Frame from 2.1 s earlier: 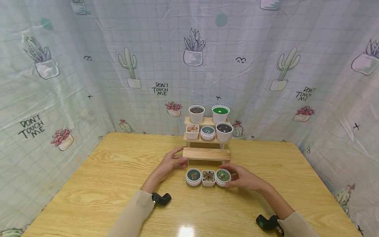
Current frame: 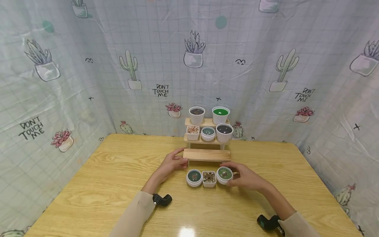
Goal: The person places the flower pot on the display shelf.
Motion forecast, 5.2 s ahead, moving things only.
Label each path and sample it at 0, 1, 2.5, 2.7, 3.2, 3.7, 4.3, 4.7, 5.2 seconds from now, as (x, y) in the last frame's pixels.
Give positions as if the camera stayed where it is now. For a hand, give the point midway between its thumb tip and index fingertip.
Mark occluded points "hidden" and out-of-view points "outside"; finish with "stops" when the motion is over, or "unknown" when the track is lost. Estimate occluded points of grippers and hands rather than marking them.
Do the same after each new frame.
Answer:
round white pot with light green filling: (224, 176) (223, 167) (200, 151) (198, 150) (193, 151) stops
right hand: (222, 176) (220, 167) (197, 151) (195, 151) (190, 151) (190, 150) (193, 151) (200, 156) (206, 168)

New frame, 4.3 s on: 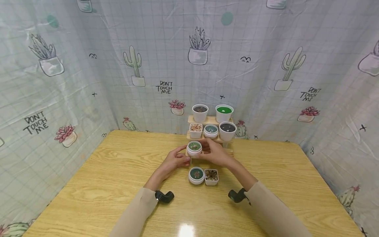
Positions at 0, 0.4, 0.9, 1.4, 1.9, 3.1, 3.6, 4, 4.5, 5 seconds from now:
square white pot with brown pebbles: (211, 177) (211, 177) (211, 177) (211, 177) (211, 177) (211, 177) (212, 174) (212, 169) (210, 159) (211, 150)
right hand: (196, 149) (203, 154) (209, 166) (209, 174) (209, 178) (209, 177) (210, 174) (210, 169) (209, 160) (209, 151)

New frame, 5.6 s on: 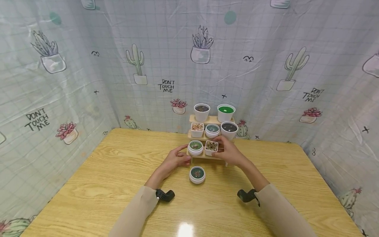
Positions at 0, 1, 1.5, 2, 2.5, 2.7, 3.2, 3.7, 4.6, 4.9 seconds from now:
round white pot with dark teal filling: (197, 174) (197, 174) (197, 174) (197, 174) (197, 174) (197, 174) (197, 175) (198, 174) (215, 161) (224, 153)
right hand: (211, 148) (213, 147) (211, 159) (210, 158) (201, 168) (196, 171) (193, 176) (194, 175) (212, 161) (220, 153)

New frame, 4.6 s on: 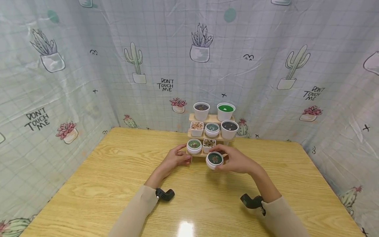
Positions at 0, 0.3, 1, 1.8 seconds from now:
round white pot with dark teal filling: (215, 161) (223, 152) stops
right hand: (211, 161) (220, 152) (224, 149) (224, 149)

